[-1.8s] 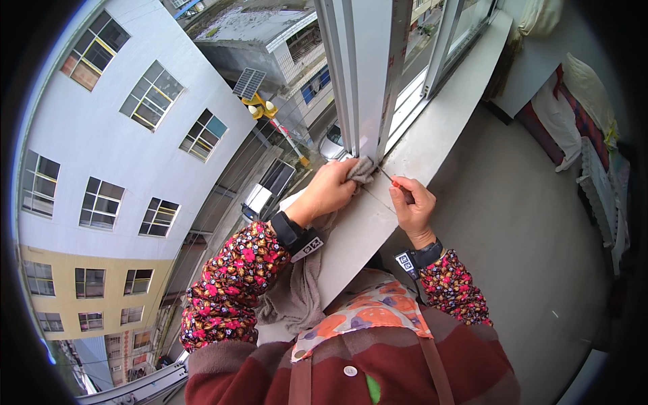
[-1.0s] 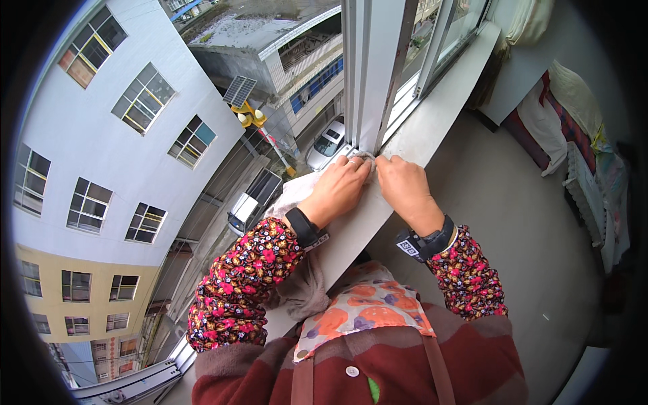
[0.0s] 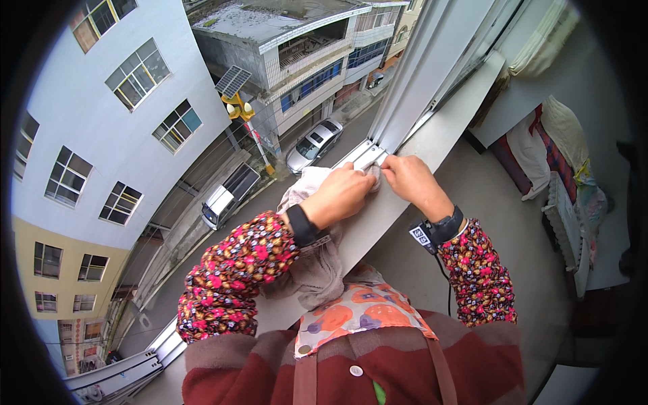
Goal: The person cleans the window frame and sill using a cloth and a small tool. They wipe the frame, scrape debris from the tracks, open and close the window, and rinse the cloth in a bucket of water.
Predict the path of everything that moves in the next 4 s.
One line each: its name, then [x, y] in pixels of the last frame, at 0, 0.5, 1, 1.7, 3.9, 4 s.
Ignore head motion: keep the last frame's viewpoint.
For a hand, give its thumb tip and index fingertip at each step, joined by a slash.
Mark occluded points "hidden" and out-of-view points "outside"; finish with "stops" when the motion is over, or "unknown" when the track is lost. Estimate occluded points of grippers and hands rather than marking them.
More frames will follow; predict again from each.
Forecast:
grey cleaning cloth: [316, 258] [294, 276] [323, 215] [347, 223] [252, 336] [244, 342]
small red-handled screwdriver: [379, 167] [297, 248] [401, 186] [400, 168] [231, 301] [224, 309]
left hand: [357, 194]/[366, 186] [269, 274]/[277, 256] [308, 192]/[322, 169] [354, 196]/[357, 162] [245, 345]/[247, 320] [230, 358]/[232, 334]
right hand: [386, 170]/[387, 169] [306, 248]/[301, 246] [392, 196]/[392, 184] [393, 171]/[397, 173] [251, 306]/[247, 301] [243, 319]/[240, 312]

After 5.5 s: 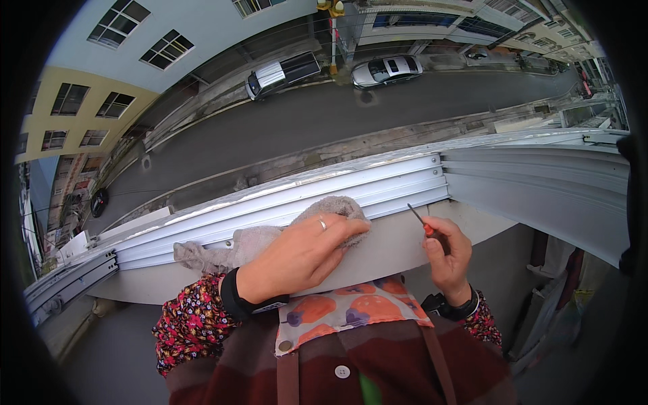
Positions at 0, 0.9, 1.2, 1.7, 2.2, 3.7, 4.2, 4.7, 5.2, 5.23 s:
grey cleaning cloth: [263, 241] [344, 261] [395, 242] [398, 239] [339, 254] [213, 288] [168, 289] [224, 271] [195, 243] [176, 251]
small red-handled screwdriver: [426, 227] [379, 237] [409, 217] [410, 203] [359, 214] [211, 203] [300, 161] [416, 155] [462, 152] [462, 153]
left hand: [345, 252]/[367, 226] [313, 290]/[336, 264] [370, 288]/[391, 268] [368, 289]/[390, 271] [354, 315]/[371, 295] [198, 333]/[184, 309] [130, 313]/[122, 304] [173, 212]/[157, 214] [145, 258]/[151, 225] [126, 271]/[132, 235]
right hand: [420, 240]/[423, 221] [400, 257]/[377, 235] [437, 243]/[412, 222] [421, 206]/[419, 200] [381, 213]/[374, 209] [213, 210]/[212, 200] [303, 173]/[293, 163] [420, 163]/[410, 153] [463, 161]/[455, 152] [464, 161]/[456, 152]

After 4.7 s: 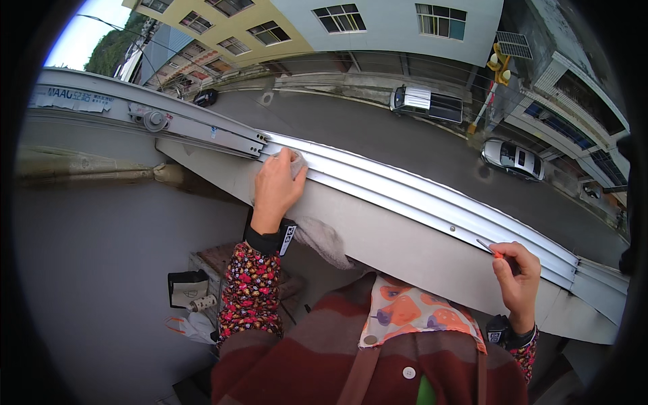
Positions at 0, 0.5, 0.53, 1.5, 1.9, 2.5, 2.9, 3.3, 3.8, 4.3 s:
grey cleaning cloth: [314, 235] [321, 204] [300, 198] [306, 206] [445, 239] [552, 235] [524, 275] [545, 245] [519, 275] [463, 232]
small red-handled screwdriver: [495, 253] [522, 271] [522, 272] [543, 283] [553, 298] [557, 322] [555, 327] [547, 333] [548, 328] [543, 304]
left hand: [308, 169]/[295, 160] [279, 187]/[298, 169] [251, 182]/[275, 163] [358, 187]/[366, 169] [496, 250]/[512, 239] [566, 226]/[567, 206] [543, 257]/[559, 248] [536, 261]/[549, 255] [513, 271]/[535, 256] [483, 268]/[495, 254]
right hand: [493, 260]/[492, 249] [519, 277]/[518, 268] [519, 278]/[519, 269] [539, 286]/[540, 276] [550, 303]/[551, 292] [554, 326]/[557, 316] [551, 330]/[555, 322] [544, 337]/[548, 329] [545, 332]/[548, 325] [540, 308]/[541, 299]

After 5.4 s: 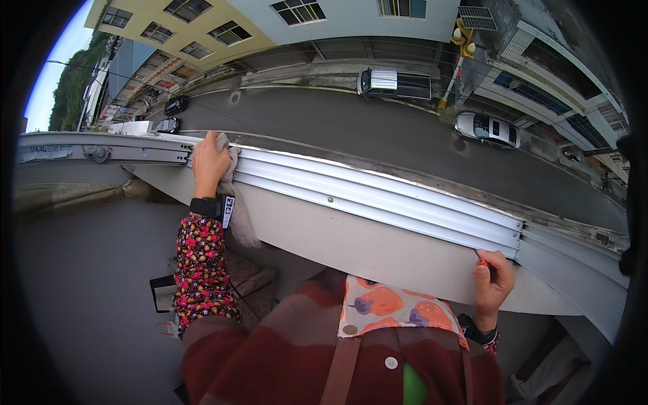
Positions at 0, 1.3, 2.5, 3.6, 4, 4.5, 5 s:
grey cleaning cloth: [235, 197] [249, 237] [290, 218] [439, 307] [428, 329] [447, 323] [436, 291]
small red-handled screwdriver: [481, 260] [503, 294] [459, 296] [475, 356] [470, 311] [506, 324] [445, 287]
left hand: [226, 146]/[218, 137] [182, 232]/[192, 208] [295, 225]/[290, 211] [481, 313]/[491, 302] [417, 366]/[440, 333] [416, 302]/[415, 285] [411, 278]/[417, 266]
right hand: [477, 266]/[479, 254] [504, 300]/[509, 286] [456, 298]/[460, 289] [473, 356]/[478, 350] [460, 318]/[464, 310] [506, 321]/[513, 321] [448, 299]/[453, 284]

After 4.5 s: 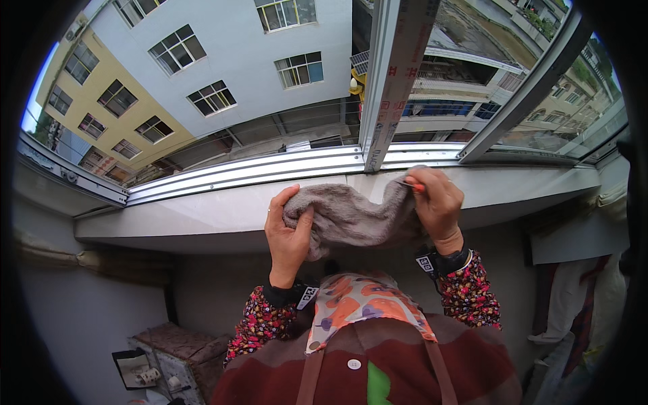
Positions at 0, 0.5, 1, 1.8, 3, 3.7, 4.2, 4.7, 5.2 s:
grey cleaning cloth: [354, 215] [338, 208] [367, 210] [320, 209] [446, 193] [416, 199] [471, 206] [361, 209] [434, 190]
small red-handled screwdriver: [416, 186] [342, 197] [371, 182] [318, 189] [457, 185] [427, 182] [481, 206] [362, 184] [447, 187]
left hand: [315, 211]/[301, 188] [312, 211]/[311, 196] [347, 208]/[356, 188] [299, 222]/[301, 199] [429, 208]/[443, 187] [402, 213]/[412, 188] [452, 226]/[469, 211] [343, 207]/[348, 188] [429, 213]/[442, 199]
right hand: [415, 186]/[418, 177] [353, 209]/[345, 189] [384, 202]/[373, 183] [338, 206]/[321, 189] [459, 195]/[458, 186] [435, 195]/[433, 186] [486, 216]/[487, 206] [379, 200]/[370, 185] [456, 201]/[453, 192]

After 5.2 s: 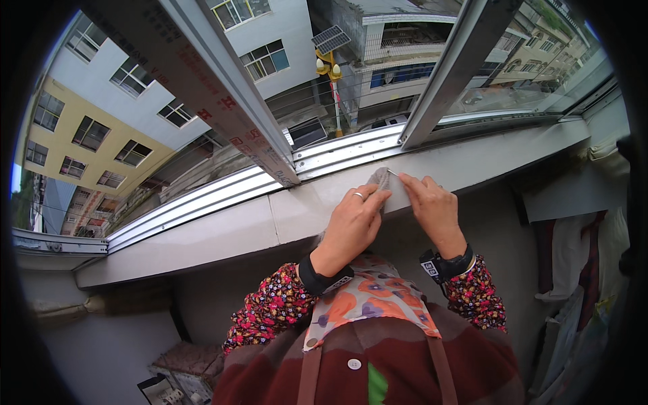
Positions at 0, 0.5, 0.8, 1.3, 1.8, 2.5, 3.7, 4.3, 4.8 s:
grey cleaning cloth: [377, 184] [426, 261] [413, 266] [343, 217] [319, 198] [488, 155] [228, 304] [151, 261] [276, 215]
small red-handled screwdriver: [397, 175] [474, 210] [438, 234] [412, 196] [327, 216] [489, 154] [462, 168] [459, 174] [455, 179]
left hand: [375, 213]/[387, 194] [418, 260]/[433, 254] [406, 270]/[423, 258] [292, 217]/[277, 200] [318, 213]/[308, 201] [485, 156]/[481, 152] [190, 314]/[187, 292] [161, 259]/[153, 252] [299, 223]/[291, 203]
right hand: [411, 189]/[406, 179] [469, 210]/[473, 201] [431, 235]/[426, 228] [391, 205]/[387, 200] [338, 214]/[328, 204] [496, 159]/[494, 150] [451, 162]/[445, 157] [454, 159]/[449, 151] [443, 172]/[438, 168]

